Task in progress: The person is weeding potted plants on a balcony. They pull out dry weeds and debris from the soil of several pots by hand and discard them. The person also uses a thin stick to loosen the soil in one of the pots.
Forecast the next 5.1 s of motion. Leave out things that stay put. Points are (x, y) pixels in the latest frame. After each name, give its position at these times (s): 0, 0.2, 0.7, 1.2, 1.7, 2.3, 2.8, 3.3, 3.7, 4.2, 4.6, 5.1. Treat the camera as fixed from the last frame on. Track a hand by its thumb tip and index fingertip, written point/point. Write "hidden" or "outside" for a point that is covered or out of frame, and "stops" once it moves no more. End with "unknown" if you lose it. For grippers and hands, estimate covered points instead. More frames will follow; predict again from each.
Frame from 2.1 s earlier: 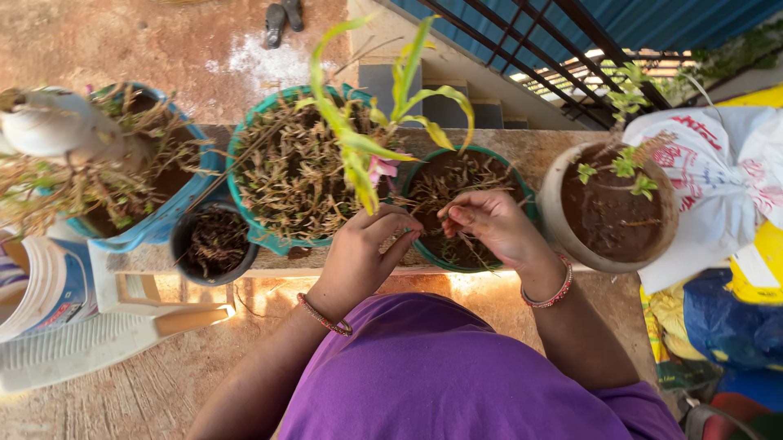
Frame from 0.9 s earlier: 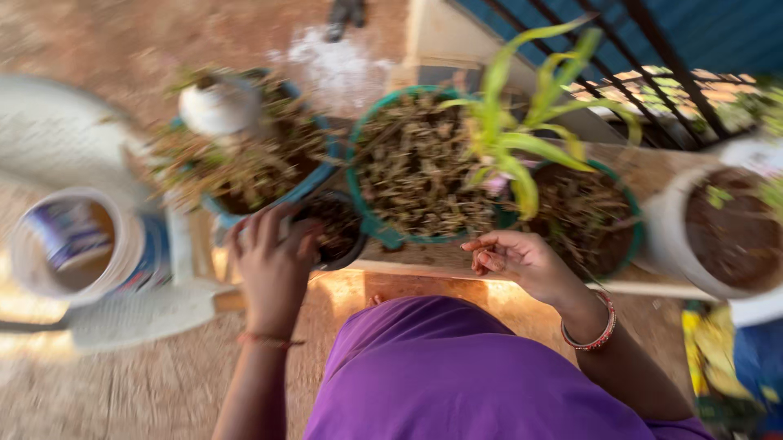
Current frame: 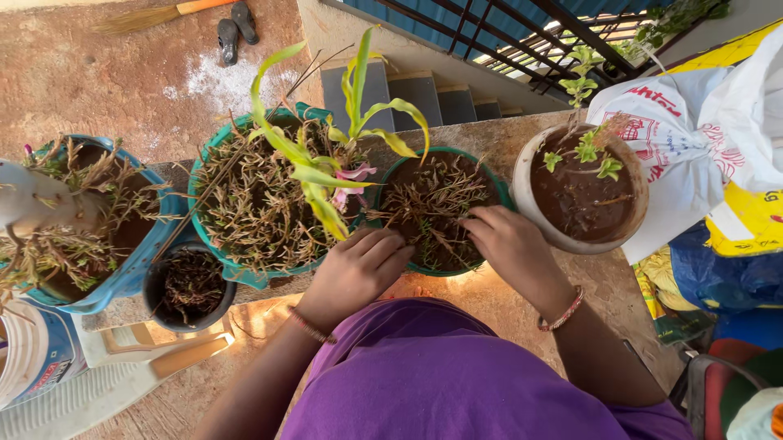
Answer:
left hand: (397, 269)/(409, 249) (451, 224)/(452, 198) (453, 212)/(451, 198) (422, 220)/(426, 209) (419, 222)/(423, 210) (416, 221)/(420, 210) (415, 223)/(420, 212) stops
right hand: (471, 237)/(466, 224) (487, 235)/(481, 223) (486, 232)/(487, 220) (468, 197)/(458, 188) (461, 222)/(449, 206) (439, 192)/(447, 178) (443, 190)/(442, 184) (461, 204)/(462, 198) (452, 197)/(453, 188) (448, 209)/(448, 203) (434, 217)/(436, 201) (439, 206)/(440, 200)

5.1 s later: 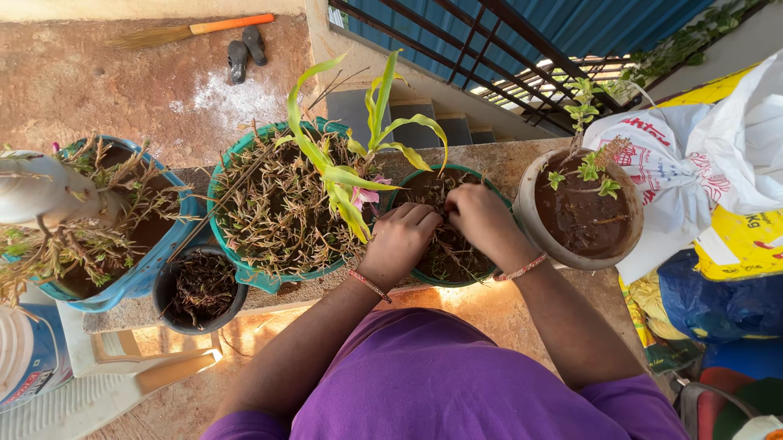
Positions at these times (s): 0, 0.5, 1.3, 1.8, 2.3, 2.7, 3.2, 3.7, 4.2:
left hand: (427, 231)/(434, 221) (428, 230)/(436, 218) (305, 307)/(300, 288) (160, 370)/(152, 365) (157, 392)/(151, 384) (206, 358)/(198, 352) (384, 320)/(385, 309) (435, 246)/(437, 229) (429, 254)/(423, 244)
right hand: (451, 214)/(453, 208) (462, 209)/(462, 201) (428, 248)/(432, 217) (220, 292)/(209, 276) (194, 293)/(188, 287) (320, 289)/(310, 285) (467, 242)/(466, 226) (461, 244)/(469, 238) (449, 245)/(446, 232)

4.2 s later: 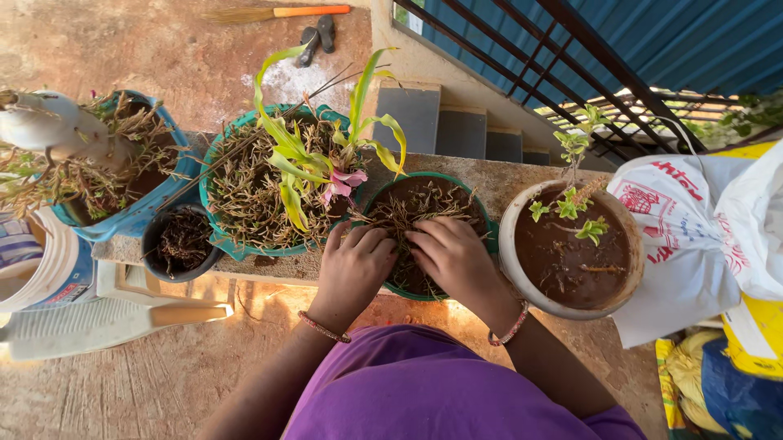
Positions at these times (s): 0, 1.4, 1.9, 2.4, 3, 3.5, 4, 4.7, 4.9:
left hand: (394, 255)/(390, 244) (410, 251)/(408, 236) (387, 253)/(377, 238) (406, 240)/(403, 233) (423, 253)/(421, 242) (411, 249)/(417, 227) (398, 229)/(397, 212) (406, 239)/(401, 219) (402, 247)/(404, 226)
right hand: (416, 251)/(415, 238) (423, 244)/(430, 236) (425, 244)/(431, 236) (426, 246)/(432, 235) (424, 246)/(423, 231) (422, 246)/(428, 228) (416, 255)/(427, 245) (406, 266)/(426, 202) (404, 272)/(418, 202)

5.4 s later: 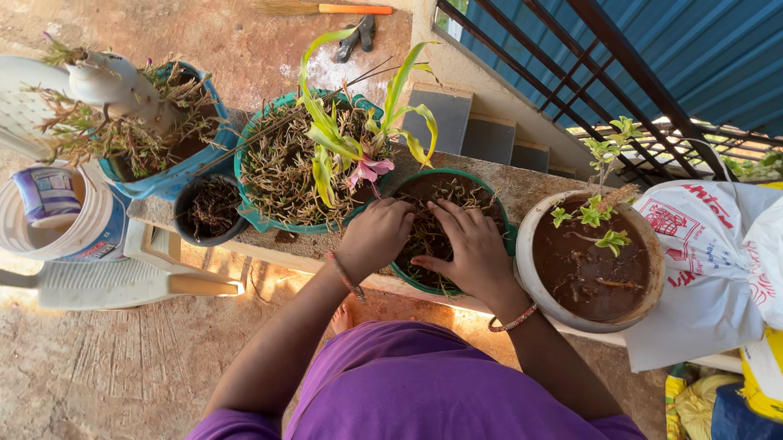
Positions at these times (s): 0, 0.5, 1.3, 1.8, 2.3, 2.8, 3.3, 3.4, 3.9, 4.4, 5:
left hand: (410, 216)/(409, 211) (410, 225)/(417, 217) (407, 215)/(411, 208) (417, 229)/(409, 225) (429, 232)/(434, 206) (426, 244)/(423, 213) (418, 270)/(430, 247) (421, 272)/(432, 250) (409, 275)/(423, 247) (400, 276)/(419, 249) (401, 272)/(418, 254)
right hand: (412, 262)/(433, 202) (442, 224)/(428, 202) (449, 228)/(449, 216) (452, 227)/(452, 217) (473, 242)/(482, 217) (468, 253)/(484, 217) (475, 287)/(477, 254) (477, 283)/(481, 249) (475, 291)/(472, 262) (478, 262)/(483, 243) (486, 259)/(481, 236)

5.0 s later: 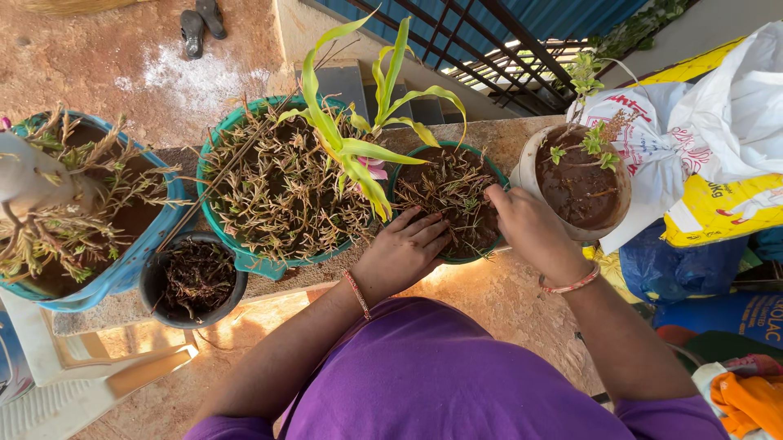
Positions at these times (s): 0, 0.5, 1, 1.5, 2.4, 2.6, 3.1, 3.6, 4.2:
long thin brown sticks: (243, 149) (243, 149) (243, 149) (243, 149) (243, 149) (253, 145) (224, 106) (247, 75) (681, 228)
left hand: (439, 258)/(448, 234) (440, 265)/(446, 242) (442, 265)/(447, 241) (428, 265)/(435, 242) (153, 389)/(145, 370) (149, 380)/(143, 362) (165, 349)/(154, 332) (276, 255)/(281, 245) (489, 244)/(494, 225)
right hand: (502, 213)/(492, 194) (500, 222)/(489, 193) (496, 222)/(489, 195) (493, 214)/(494, 202) (197, 228)/(190, 216) (211, 215)/(204, 196) (188, 240)/(178, 240) (290, 202)/(305, 197) (558, 215)/(556, 205)

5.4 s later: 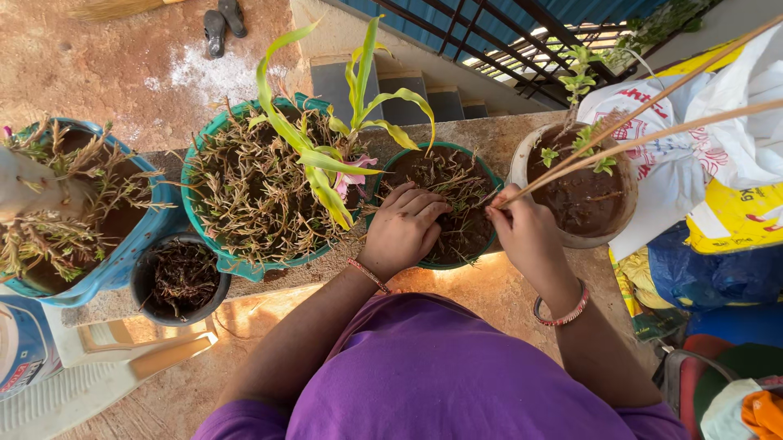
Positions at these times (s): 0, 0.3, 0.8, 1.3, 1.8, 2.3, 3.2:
long thin brown sticks: (636, 128) (645, 138) (640, 129) (634, 129) (634, 165) (645, 220) (632, 264)

